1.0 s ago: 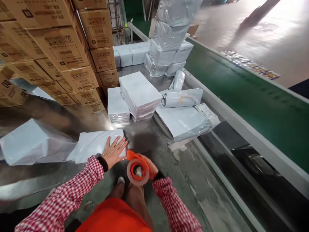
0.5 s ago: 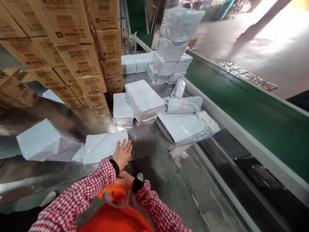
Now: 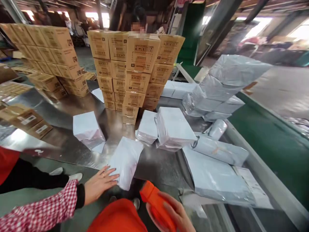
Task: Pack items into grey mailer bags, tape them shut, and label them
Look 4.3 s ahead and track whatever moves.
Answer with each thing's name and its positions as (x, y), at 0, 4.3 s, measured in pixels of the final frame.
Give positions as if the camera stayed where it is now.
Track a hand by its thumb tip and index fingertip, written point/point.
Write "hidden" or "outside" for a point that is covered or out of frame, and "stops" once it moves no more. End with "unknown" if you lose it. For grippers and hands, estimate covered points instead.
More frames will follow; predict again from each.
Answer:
orange tape dispenser: (157, 206) (122, 148)
grey mailer parcel: (125, 162) (121, 124)
left hand: (110, 189)/(119, 184) (90, 115)/(88, 120)
right hand: (164, 204)/(156, 196) (123, 149)/(123, 144)

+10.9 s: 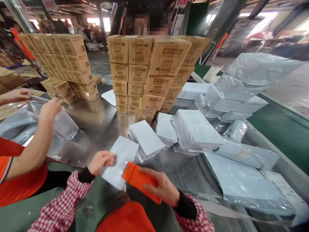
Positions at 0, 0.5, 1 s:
orange tape dispenser: (141, 181) (138, 168) (145, 171)
grey mailer parcel: (120, 161) (119, 163) (114, 157)
left hand: (114, 154)/(113, 159) (111, 146)/(110, 149) (112, 136)/(110, 145)
right hand: (143, 187)/(137, 173) (136, 168)/(133, 159) (145, 173)/(141, 164)

